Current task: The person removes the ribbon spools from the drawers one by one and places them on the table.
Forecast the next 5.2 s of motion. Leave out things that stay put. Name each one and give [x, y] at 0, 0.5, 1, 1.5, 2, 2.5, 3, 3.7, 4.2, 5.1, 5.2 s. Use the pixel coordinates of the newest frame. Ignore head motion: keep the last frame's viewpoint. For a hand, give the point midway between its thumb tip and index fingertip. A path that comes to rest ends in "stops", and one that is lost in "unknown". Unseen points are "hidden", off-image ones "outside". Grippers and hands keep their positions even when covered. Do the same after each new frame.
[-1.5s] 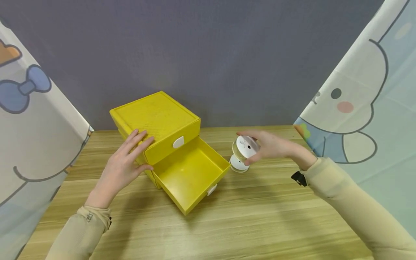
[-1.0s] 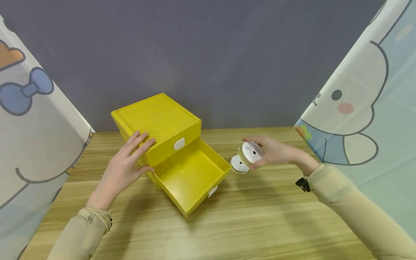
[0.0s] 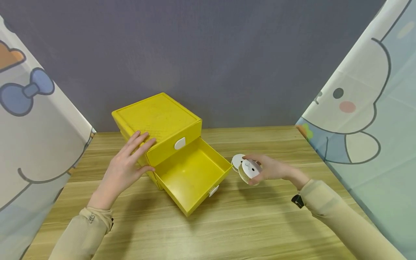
white spool of pale gold ribbon: [250, 171] [248, 178] [247, 183] [248, 184] stops
right hand: [247, 174] [245, 181] [243, 186] [246, 187] stops

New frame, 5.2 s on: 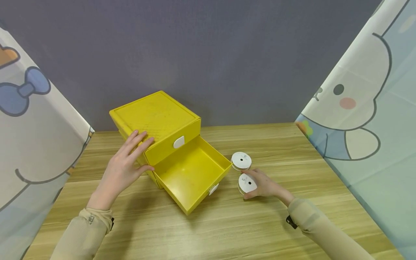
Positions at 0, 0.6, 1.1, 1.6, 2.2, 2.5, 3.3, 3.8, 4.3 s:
right hand: [244, 187] [247, 183] [248, 180] [236, 186] [221, 193] [217, 193] [213, 194] [211, 193] [208, 190]

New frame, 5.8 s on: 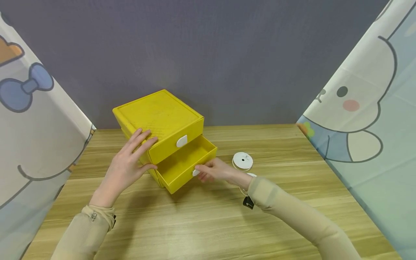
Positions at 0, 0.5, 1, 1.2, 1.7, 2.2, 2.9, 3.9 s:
right hand: [196, 175] [192, 171] [190, 170] [188, 169] [186, 167] [183, 164] [181, 163] [179, 162]

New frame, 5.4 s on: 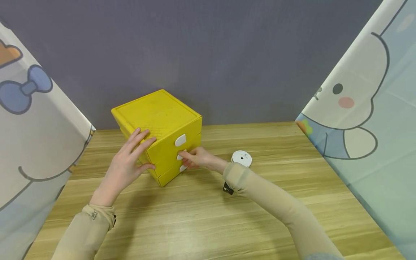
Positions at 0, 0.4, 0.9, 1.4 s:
right hand: [178, 161] [180, 165] [182, 170] [182, 172]

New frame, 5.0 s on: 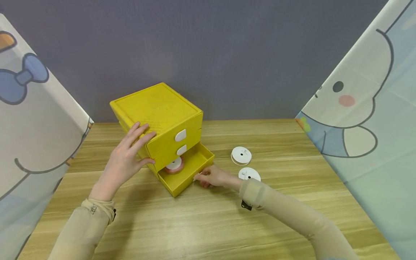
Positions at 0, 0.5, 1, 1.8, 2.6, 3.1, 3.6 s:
right hand: [195, 183] [198, 188] [201, 191] [203, 194] [209, 192] [209, 181] [195, 169]

